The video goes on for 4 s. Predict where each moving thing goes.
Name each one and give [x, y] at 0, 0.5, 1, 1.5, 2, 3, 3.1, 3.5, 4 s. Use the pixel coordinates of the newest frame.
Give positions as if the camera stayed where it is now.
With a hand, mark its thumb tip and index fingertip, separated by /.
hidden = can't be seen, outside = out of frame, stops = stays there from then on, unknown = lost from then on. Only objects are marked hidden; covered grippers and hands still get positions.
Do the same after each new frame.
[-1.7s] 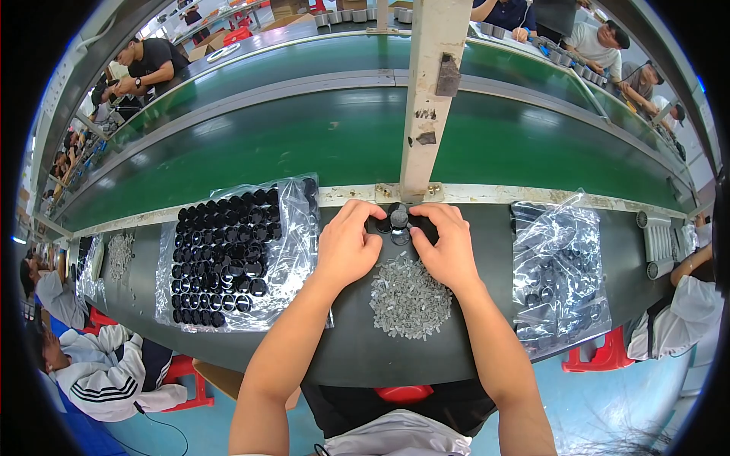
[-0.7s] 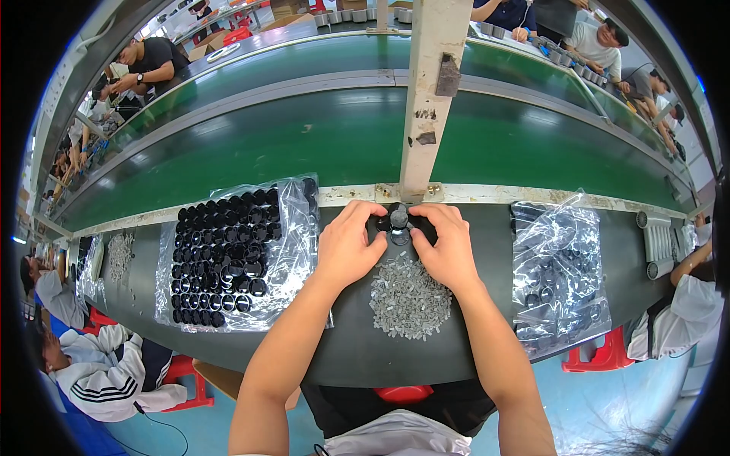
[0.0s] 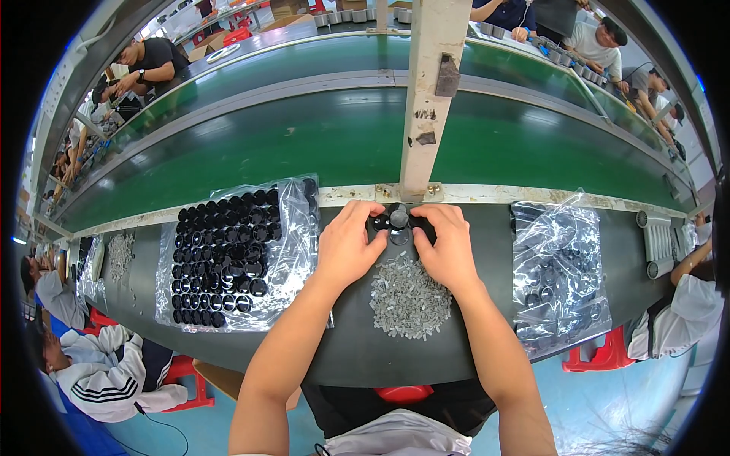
round glossy black cap: [378, 222] [370, 218] [367, 215] stops
right hand: [418, 233]/[415, 213] [414, 235]/[419, 210] [402, 241]/[416, 206] [407, 241]/[417, 207] [404, 244]/[416, 209] [410, 240]/[415, 214] [409, 241]/[415, 215] [405, 249]/[408, 239] [404, 251]/[401, 238]

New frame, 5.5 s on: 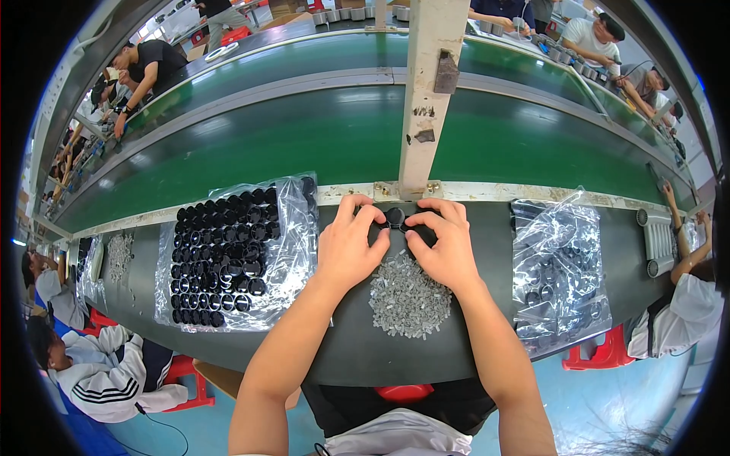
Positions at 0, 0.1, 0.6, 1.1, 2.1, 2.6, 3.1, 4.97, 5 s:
round glossy black cap: [358, 211] [358, 211] [370, 218] [364, 217] [367, 212] [368, 212] [375, 209] [381, 219] [381, 219]
round glossy black cap: hidden hidden [426, 220] [425, 221] [399, 217] [399, 218] [413, 215] stops
left hand: [384, 232]/[378, 221] [384, 233]/[378, 221] [374, 231]/[374, 209] [367, 224]/[363, 203] [374, 218]/[366, 198] [376, 218]/[367, 198] [383, 215]/[376, 198] [383, 236]/[380, 205] [383, 236]/[380, 205]
right hand: [413, 236]/[411, 223] [413, 236]/[412, 223] [424, 231]/[421, 210] [416, 221]/[417, 207] [397, 228]/[397, 207] [399, 229]/[396, 207] [413, 224]/[408, 201] [412, 233]/[412, 206] [412, 233]/[412, 205]

